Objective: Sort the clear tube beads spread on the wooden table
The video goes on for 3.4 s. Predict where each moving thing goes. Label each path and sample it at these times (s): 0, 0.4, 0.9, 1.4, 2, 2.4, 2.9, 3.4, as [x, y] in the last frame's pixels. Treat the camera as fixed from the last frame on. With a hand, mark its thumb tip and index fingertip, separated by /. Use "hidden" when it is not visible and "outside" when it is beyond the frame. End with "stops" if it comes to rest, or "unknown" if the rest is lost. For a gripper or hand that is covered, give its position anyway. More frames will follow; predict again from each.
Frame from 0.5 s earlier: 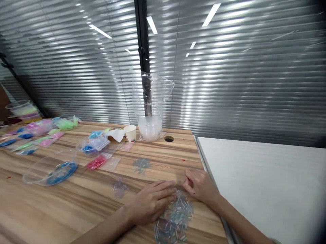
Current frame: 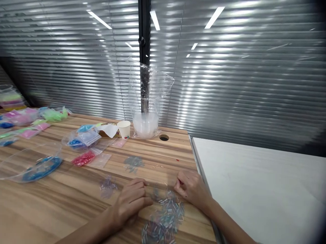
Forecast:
left hand: [145, 205]/[154, 208] [136, 201]/[137, 211] [137, 195]/[130, 205] [141, 200]/[133, 211] [144, 195]/[131, 206] [146, 200]/[132, 209] [145, 192]/[131, 202] [147, 199]/[133, 209]
right hand: [182, 179]/[182, 187] [181, 179]/[182, 187] [183, 182]/[190, 189] [190, 198]/[191, 204] [183, 196]/[179, 205] [185, 191]/[190, 198] [186, 205]/[190, 214] [189, 206]/[197, 216]

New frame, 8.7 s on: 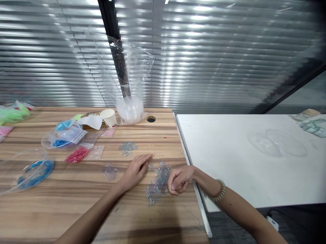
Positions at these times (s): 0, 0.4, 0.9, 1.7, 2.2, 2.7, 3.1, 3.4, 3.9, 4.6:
left hand: [148, 163]/[153, 156] [147, 163]/[155, 156] [149, 164]/[153, 161] [138, 170]/[145, 165] [103, 218]/[109, 207] [117, 217]/[123, 210] [113, 227]/[121, 220] [122, 226]/[128, 220] [147, 173]/[151, 170] [151, 170]/[153, 156]
right hand: [170, 196]/[161, 198] [167, 185]/[172, 188] [165, 153]/[162, 152] [159, 162]/[157, 163] [125, 185]/[121, 189] [125, 183]/[125, 192] [129, 182]/[123, 182] [173, 159]/[169, 158] [158, 160]/[158, 160] [160, 154]/[154, 152]

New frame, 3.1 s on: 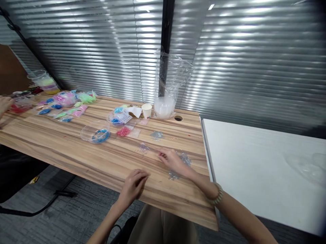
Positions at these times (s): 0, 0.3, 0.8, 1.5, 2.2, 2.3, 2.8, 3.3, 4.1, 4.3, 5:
left hand: [146, 178]/[150, 177] [151, 180]/[155, 179] [172, 154]/[175, 153] [175, 154]/[179, 144] [180, 158]/[182, 146] [180, 158]/[182, 147] [171, 145]/[171, 139] [170, 145]/[170, 139] [172, 147]/[172, 141] stops
right hand: [159, 155]/[155, 154] [195, 150]/[191, 149] [181, 148]/[181, 149] [184, 144]/[179, 141] [184, 144]/[179, 140] [184, 144]/[179, 141] [180, 151]/[173, 147] [180, 152]/[174, 147] [190, 141]/[183, 140] [193, 138]/[186, 139] [187, 143]/[185, 139]

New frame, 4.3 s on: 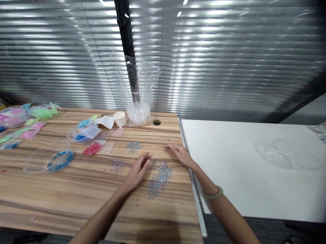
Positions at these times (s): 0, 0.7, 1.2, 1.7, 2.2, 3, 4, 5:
left hand: [149, 161]/[149, 153] [150, 162]/[149, 154] [154, 167]/[156, 160] [152, 166]/[155, 160] [152, 166]/[156, 162] [149, 167]/[153, 161] [148, 185]/[155, 173] [148, 173]/[150, 157]
right hand: [170, 146]/[164, 147] [166, 152]/[163, 148] [163, 152]/[160, 154] [168, 150]/[165, 151] [137, 150]/[135, 154] [171, 150]/[168, 150] [167, 155]/[164, 156] [165, 160]/[160, 159]

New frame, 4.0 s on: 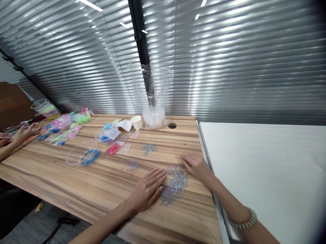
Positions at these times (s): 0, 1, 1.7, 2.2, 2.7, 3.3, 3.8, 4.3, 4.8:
left hand: [161, 189]/[169, 177] [161, 176]/[164, 159] [162, 176]/[167, 165] [162, 176]/[168, 165] [163, 172]/[165, 160] [170, 169]/[177, 159] [164, 165]/[168, 154] [168, 169]/[172, 154] [169, 167]/[172, 154]
right hand: [182, 160]/[179, 160] [179, 164]/[174, 162] [177, 169]/[169, 166] [176, 170]/[169, 167] [174, 168]/[167, 160] [178, 162]/[173, 157] [173, 166]/[169, 153] [175, 163]/[169, 157] [178, 162]/[173, 160]

